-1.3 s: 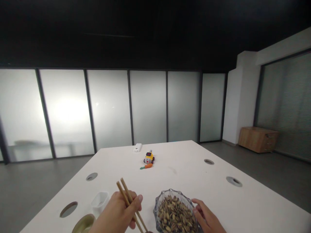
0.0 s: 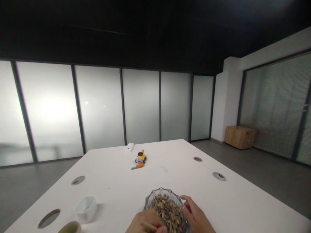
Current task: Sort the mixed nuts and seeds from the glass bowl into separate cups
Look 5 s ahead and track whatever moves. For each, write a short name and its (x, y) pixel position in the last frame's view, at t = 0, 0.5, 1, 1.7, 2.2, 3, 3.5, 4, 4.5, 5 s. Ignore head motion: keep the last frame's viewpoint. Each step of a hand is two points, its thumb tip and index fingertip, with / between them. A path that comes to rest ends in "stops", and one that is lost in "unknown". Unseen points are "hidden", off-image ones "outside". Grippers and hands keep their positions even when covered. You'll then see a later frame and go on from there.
pair of wooden chopsticks: hidden (151, 229) (149, 226) (150, 226) (114, 218) (156, 216) (146, 213) (141, 207) (142, 209) (149, 223)

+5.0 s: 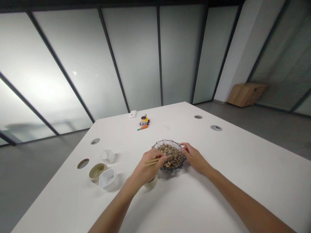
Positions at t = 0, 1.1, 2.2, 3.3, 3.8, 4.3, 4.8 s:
pair of wooden chopsticks: (155, 161) (148, 157) (174, 178) (181, 161) (174, 179) (177, 178) (189, 178)
cream ceramic cup of nuts: (151, 182) (151, 182) (151, 182) (151, 175) (171, 139) (199, 143) (198, 142)
left hand: (165, 155)/(164, 165) (157, 150)/(158, 157) (178, 173)/(179, 174) (153, 190)/(153, 163) (172, 147)/(171, 131) (199, 151)/(202, 138) (182, 133)/(182, 130)
right hand: (181, 148)/(178, 146) (180, 149)/(178, 146) (176, 184)/(167, 184) (177, 155)/(173, 159) (164, 171)/(163, 171) (165, 170)/(168, 169) (177, 173)/(176, 172)

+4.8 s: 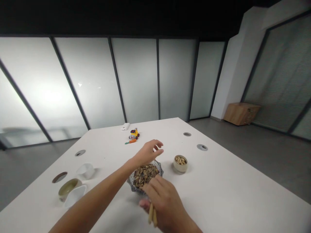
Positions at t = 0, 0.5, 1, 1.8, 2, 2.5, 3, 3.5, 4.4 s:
pair of wooden chopsticks: (153, 206) (171, 174) (171, 174) (180, 176) (146, 194) (153, 191) (157, 184) (133, 219) (132, 172)
white translucent plastic cup: (75, 196) (75, 196) (75, 196) (75, 196) (75, 196) (75, 196) (102, 192) (102, 204) (102, 204)
left hand: (162, 152)/(163, 149) (117, 141)/(118, 142) (118, 146)/(120, 148) (133, 163)/(135, 161) (146, 202)/(148, 185) (91, 189)/(81, 179) (110, 192)/(107, 178) (135, 202)/(139, 189) (136, 167)/(137, 175)
right hand: (139, 199)/(143, 196) (165, 165)/(169, 177) (165, 167)/(167, 174) (172, 171)/(170, 172) (148, 203)/(142, 199) (150, 192)/(145, 190) (153, 184)/(150, 183) (122, 225)/(117, 223) (152, 181)/(150, 174)

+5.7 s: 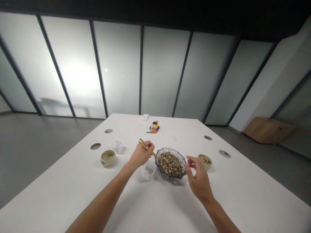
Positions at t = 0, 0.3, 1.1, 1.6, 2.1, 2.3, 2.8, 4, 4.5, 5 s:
pair of wooden chopsticks: (149, 150) (149, 150) (150, 150) (152, 152) (154, 153) (152, 152) (153, 152) (157, 159) (150, 148) (140, 146)
left hand: (154, 146)/(153, 151) (154, 147)/(153, 151) (155, 147)/(155, 152) (158, 148)/(158, 155) (160, 150)/(160, 156) (159, 148)/(159, 154) (159, 148)/(160, 153) (164, 153)/(163, 159) (156, 143)/(153, 151) (150, 139)/(144, 150)
right hand: (186, 163)/(186, 158) (187, 163)/(186, 158) (185, 164)/(185, 158) (183, 164)/(183, 158) (182, 165)/(182, 159) (182, 165)/(181, 159) (182, 165)/(181, 159) (181, 166)/(180, 159) stops

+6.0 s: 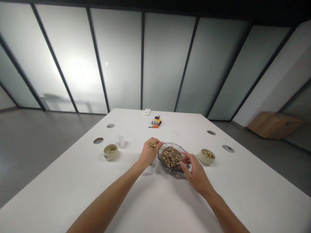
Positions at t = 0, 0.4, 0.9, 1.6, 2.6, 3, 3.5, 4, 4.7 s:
pair of wooden chopsticks: (155, 146) (155, 146) (141, 135) (140, 142) (164, 155) (164, 155) (154, 147) (150, 145) (145, 141)
left hand: (162, 141)/(161, 148) (163, 142)/(160, 150) (151, 130)/(146, 138) (151, 131)/(148, 145) (174, 153)/(174, 159) (174, 153)/(173, 161) (163, 144)/(160, 149) (159, 142)/(157, 149) (150, 135)/(148, 143)

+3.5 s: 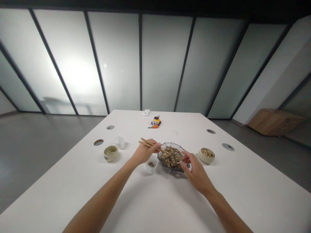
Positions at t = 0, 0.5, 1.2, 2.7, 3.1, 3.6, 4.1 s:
pair of wooden chopsticks: (154, 147) (150, 146) (144, 142) (153, 150) (150, 147) (154, 149) (153, 147)
left hand: (162, 144)/(160, 149) (159, 142)/(157, 149) (150, 135)/(148, 143) (162, 148)/(160, 155) (159, 145)/(158, 150) (163, 148)/(162, 150) (162, 145)/(160, 151)

